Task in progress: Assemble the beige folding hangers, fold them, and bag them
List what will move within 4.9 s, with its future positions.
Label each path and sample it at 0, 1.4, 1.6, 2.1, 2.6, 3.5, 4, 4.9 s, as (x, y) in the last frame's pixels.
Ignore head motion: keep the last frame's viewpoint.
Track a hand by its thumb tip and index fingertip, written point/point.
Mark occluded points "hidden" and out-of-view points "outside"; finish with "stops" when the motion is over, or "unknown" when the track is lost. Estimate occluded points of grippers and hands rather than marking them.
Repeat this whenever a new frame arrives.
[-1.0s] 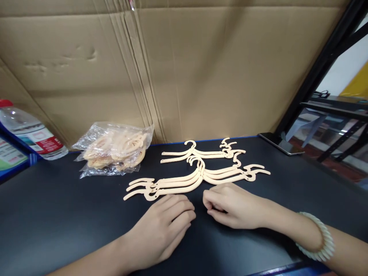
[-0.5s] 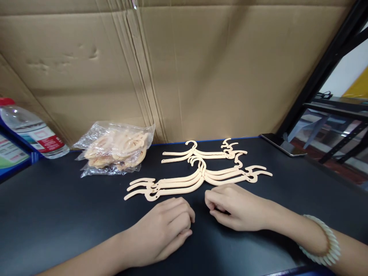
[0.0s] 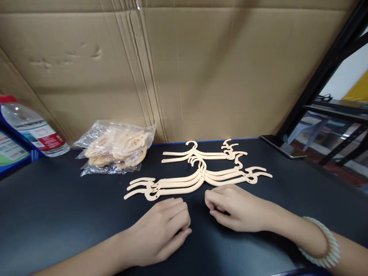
beige folding hanger: (193, 156) (193, 156) (193, 156) (193, 156) (193, 156) (194, 156) (209, 155) (214, 181)
beige hanger end piece: (231, 146) (229, 151) (227, 152) (229, 135) (169, 216) (140, 180) (123, 192) (125, 204)
left hand: (187, 227)/(184, 234) (174, 238)/(179, 243) (175, 238)/(182, 244) (186, 238)/(191, 240) (188, 214)/(188, 203) (169, 182)/(164, 186) (153, 190)/(150, 191) (151, 208)/(146, 211)
right hand: (217, 212)/(216, 213) (228, 147)/(225, 147) (220, 151)/(223, 149) (228, 136)/(226, 137) (178, 212)/(189, 203) (207, 158)/(210, 159) (221, 166)/(219, 165) (225, 183)/(223, 185)

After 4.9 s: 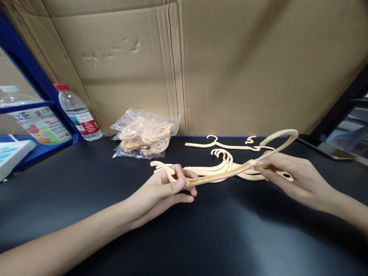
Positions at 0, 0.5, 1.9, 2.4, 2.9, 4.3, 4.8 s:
beige folding hanger: (253, 163) (254, 165) (251, 170) (244, 162) (235, 154) (230, 167) (229, 165)
beige hanger end piece: (167, 171) (169, 170) (166, 168) (159, 166) (167, 186) (167, 175) (167, 172)
left hand: (189, 180)/(183, 184) (188, 181)/(180, 184) (187, 181)/(178, 185) (184, 178)/(171, 180) (211, 248)/(206, 253) (196, 213)/(206, 193) (195, 210)/(204, 192)
right hand: (263, 169)/(259, 172) (265, 170)/(258, 172) (266, 172)/(258, 172) (262, 176)/(254, 175) (261, 173)/(254, 169) (258, 175)/(252, 170) (256, 170)/(249, 165)

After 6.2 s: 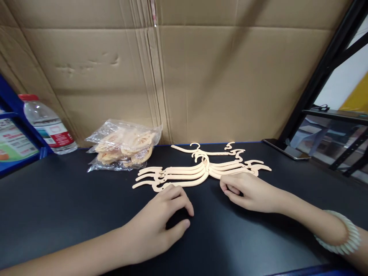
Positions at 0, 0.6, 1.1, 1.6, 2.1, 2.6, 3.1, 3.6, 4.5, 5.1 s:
beige folding hanger: (198, 150) (198, 150) (198, 150) (198, 150) (198, 150) (198, 150) (198, 147) (214, 146) (221, 172) (209, 181)
beige hanger end piece: (229, 146) (229, 146) (226, 146) (222, 146) (209, 142) (165, 177) (150, 166) (131, 169) (139, 176) (135, 178)
left hand: (185, 220)/(193, 218) (191, 217)/(199, 212) (190, 218)/(198, 213) (189, 222)/(197, 221) (200, 219)/(203, 202) (175, 178)/(173, 186) (165, 166)/(158, 173) (150, 174)/(145, 175) (152, 188)/(150, 191) (154, 190)/(143, 190)
right hand: (230, 192)/(231, 196) (229, 192)/(231, 197) (230, 150)/(225, 152) (226, 147)/(219, 150) (213, 142)/(210, 143) (198, 164)/(198, 166) (213, 150)/(214, 150) (229, 162)/(225, 161) (232, 176)/(228, 175) (226, 186)/(221, 186)

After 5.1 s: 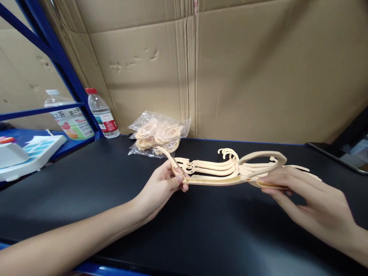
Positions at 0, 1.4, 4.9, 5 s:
beige folding hanger: (246, 177) (241, 177) (237, 161) (237, 160)
beige hanger end piece: (173, 163) (172, 184) (174, 167) (173, 167)
left hand: (190, 177)/(179, 175) (205, 228)/(214, 185) (208, 197)/(214, 174) (208, 195)/(213, 174)
right hand: (267, 186)/(262, 185) (256, 185)/(248, 164) unknown

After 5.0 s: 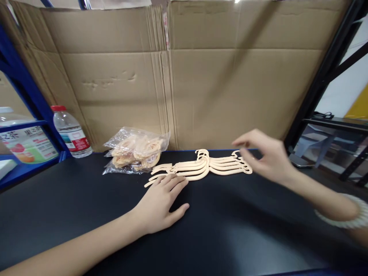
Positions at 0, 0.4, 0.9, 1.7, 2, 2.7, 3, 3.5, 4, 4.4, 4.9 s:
beige folding hanger: (209, 169) (211, 167) (210, 168) (212, 167) (215, 152) (204, 164) (205, 164) (197, 159) (208, 172) (212, 220) (208, 227)
beige hanger end piece: (152, 182) (163, 173) (165, 175) (166, 175) (167, 174) (167, 177) (168, 176) (168, 176) (170, 178) (188, 183) (191, 182)
left hand: (187, 206)/(191, 184) (185, 204)/(188, 182) (187, 213)/(201, 205) (186, 204)/(196, 197) (181, 187)/(185, 182) (182, 184)/(184, 174) (182, 182)/(183, 173) (182, 180)/(184, 174) (182, 180)/(180, 171) (194, 187)/(191, 185) (192, 191)/(184, 188)

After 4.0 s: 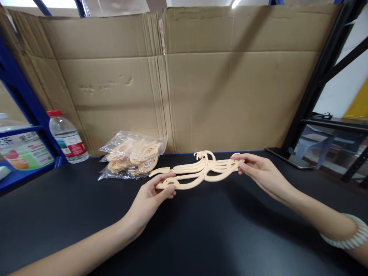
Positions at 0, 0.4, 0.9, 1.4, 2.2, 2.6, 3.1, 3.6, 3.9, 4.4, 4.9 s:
beige folding hanger: (205, 176) (209, 229) (204, 236) (208, 225) (207, 228) (201, 218) (198, 222) stops
beige hanger end piece: (166, 183) (184, 188) (188, 187) (194, 182) (197, 183) (185, 185) (191, 185) stops
left hand: (178, 184)/(177, 175) (190, 192)/(188, 190) (188, 196)/(180, 194) (191, 206)/(193, 196) (195, 212)/(200, 191) (183, 211)/(189, 193) (187, 217)/(193, 196) (180, 204)/(186, 195) stops
right hand: (237, 164)/(231, 160) (221, 191)/(224, 189) (223, 223)/(201, 204) (221, 219)/(202, 194) (222, 218)/(208, 201) (222, 216)/(204, 200) (224, 222)/(204, 209) (227, 207)/(214, 205) (227, 208)/(215, 206) (234, 182)/(227, 180) (241, 171)/(235, 168)

